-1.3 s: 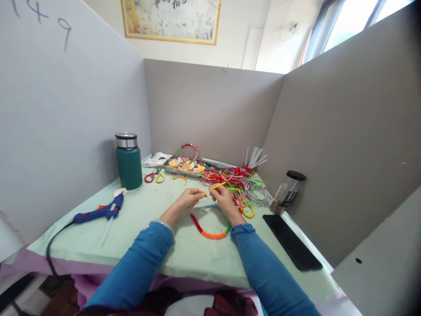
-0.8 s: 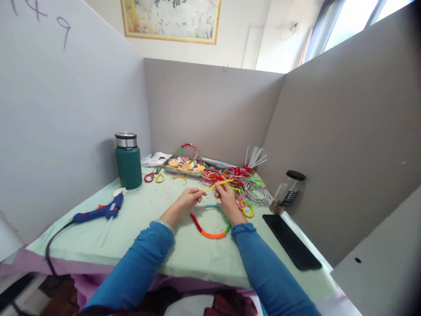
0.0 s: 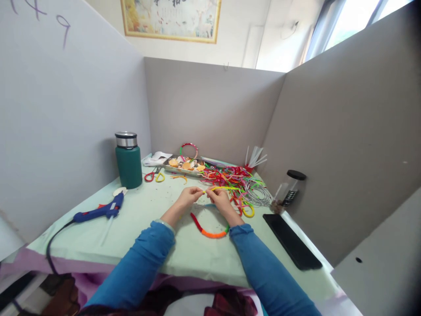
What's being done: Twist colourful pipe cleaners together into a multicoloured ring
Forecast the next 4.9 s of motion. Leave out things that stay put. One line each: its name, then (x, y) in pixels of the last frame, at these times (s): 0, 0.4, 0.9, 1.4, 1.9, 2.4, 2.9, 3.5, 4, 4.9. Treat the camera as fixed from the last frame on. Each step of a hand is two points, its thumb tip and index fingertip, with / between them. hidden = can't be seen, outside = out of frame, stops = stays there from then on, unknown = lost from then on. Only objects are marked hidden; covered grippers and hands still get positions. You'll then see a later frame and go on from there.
yellow pipe cleaner: (218, 188) (216, 186) (215, 194) (216, 193) (218, 188) (223, 188) (227, 185) (225, 190) (225, 190) (227, 187)
right hand: (208, 190)/(208, 195) (206, 191)/(207, 196) (208, 193)/(207, 195) (208, 194)/(208, 196) (208, 191)/(209, 195) (208, 190)/(208, 196) (216, 184)/(217, 190) (209, 190)/(209, 195) stops

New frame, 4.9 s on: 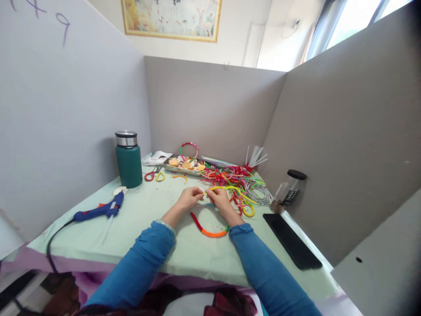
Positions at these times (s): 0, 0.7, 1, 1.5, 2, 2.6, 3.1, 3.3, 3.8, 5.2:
yellow pipe cleaner: (228, 187) (221, 182) (227, 183) (228, 180) (229, 177) (224, 177) (219, 180) (218, 180) (209, 174) (208, 167)

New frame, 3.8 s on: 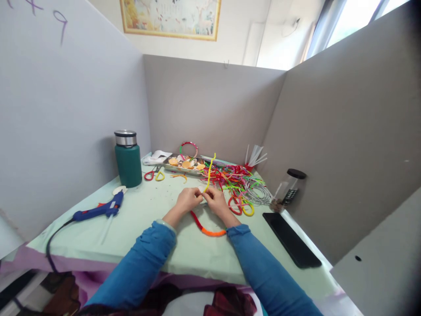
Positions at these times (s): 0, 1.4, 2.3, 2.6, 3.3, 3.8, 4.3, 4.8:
yellow pipe cleaner: (209, 174) (208, 167) (211, 176) (208, 176) (217, 182) (219, 185) (222, 183) (212, 187)
left hand: (200, 196)/(200, 198) (199, 193)/(199, 197) (203, 197)/(203, 200) (206, 197)/(204, 201) (204, 198)/(202, 199) (194, 189)/(195, 182) (182, 180)/(179, 177) (206, 193)/(205, 178)
right hand: (204, 194)/(206, 198) (205, 193)/(205, 196) (206, 190)/(208, 195) (208, 188)/(210, 193) (215, 184)/(216, 186) (227, 179)/(227, 182) (228, 180)/(227, 185) (211, 186)/(209, 188)

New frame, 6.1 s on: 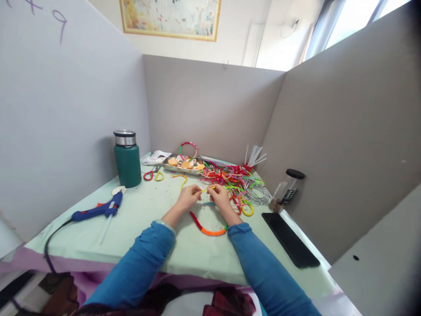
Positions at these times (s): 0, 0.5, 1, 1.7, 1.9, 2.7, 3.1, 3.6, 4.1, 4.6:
yellow pipe cleaner: (196, 188) (197, 188) (201, 186) (194, 182) (193, 180) (208, 173) (218, 174) (209, 178) (199, 183) (205, 181)
left hand: (201, 193)/(202, 194) (202, 191)/(200, 193) (202, 192)/(201, 194) (201, 191)/(202, 192) (200, 189)/(202, 188) (202, 199)/(202, 201) (203, 193)/(204, 199) (204, 199)/(202, 203) (204, 202)/(202, 206) (206, 200)/(206, 201)
right hand: (209, 189)/(209, 190) (205, 191)/(206, 195) (209, 189)/(208, 190) (209, 193)/(205, 194) (211, 193)/(208, 194) (211, 191)/(211, 190) (209, 194)/(210, 194) (205, 199)/(206, 199) (204, 199)/(206, 201) (208, 196)/(209, 199)

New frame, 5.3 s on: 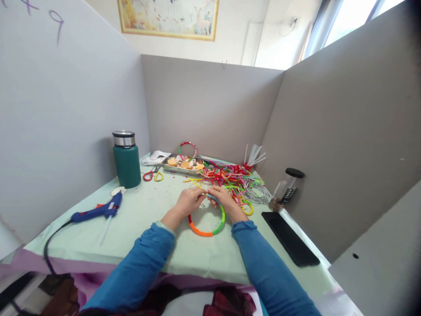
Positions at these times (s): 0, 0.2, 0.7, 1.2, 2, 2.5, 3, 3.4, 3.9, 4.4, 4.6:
left hand: (205, 196)/(207, 195) (204, 195)/(204, 192) (205, 195)/(206, 195) (204, 194)/(205, 195) (202, 196)/(203, 199) (200, 199)/(202, 194) (203, 197)/(201, 189) (202, 197)/(200, 202) (201, 201)/(203, 202) (201, 196)/(203, 198) (201, 197)/(201, 198)
right hand: (208, 190)/(209, 195) (208, 191)/(209, 195) (208, 191)/(210, 194) (212, 185)/(207, 191) (205, 195)/(206, 197) (205, 197)/(203, 198) (206, 197)/(204, 198) (208, 194)/(206, 195) (208, 196)/(206, 197) (205, 200)/(203, 202) (205, 202)/(203, 205)

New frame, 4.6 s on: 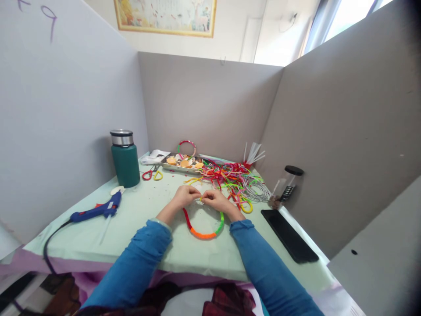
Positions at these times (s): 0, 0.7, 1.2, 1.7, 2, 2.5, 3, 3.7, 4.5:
multicoloured pipe cleaner ring: (213, 235) (215, 233) (213, 226) (207, 223) (207, 220) (206, 219) (208, 217) (207, 217) (205, 221)
left hand: (200, 196)/(200, 196) (201, 194)/(200, 193) (204, 196)/(203, 197) (202, 187)/(196, 199) (203, 190)/(200, 199) stops
right hand: (204, 201)/(203, 203) (205, 196)/(206, 198) (206, 192)/(207, 195) (205, 191)/(202, 189) (203, 194)/(200, 194) (203, 196)/(201, 197) (202, 195)/(203, 198) stops

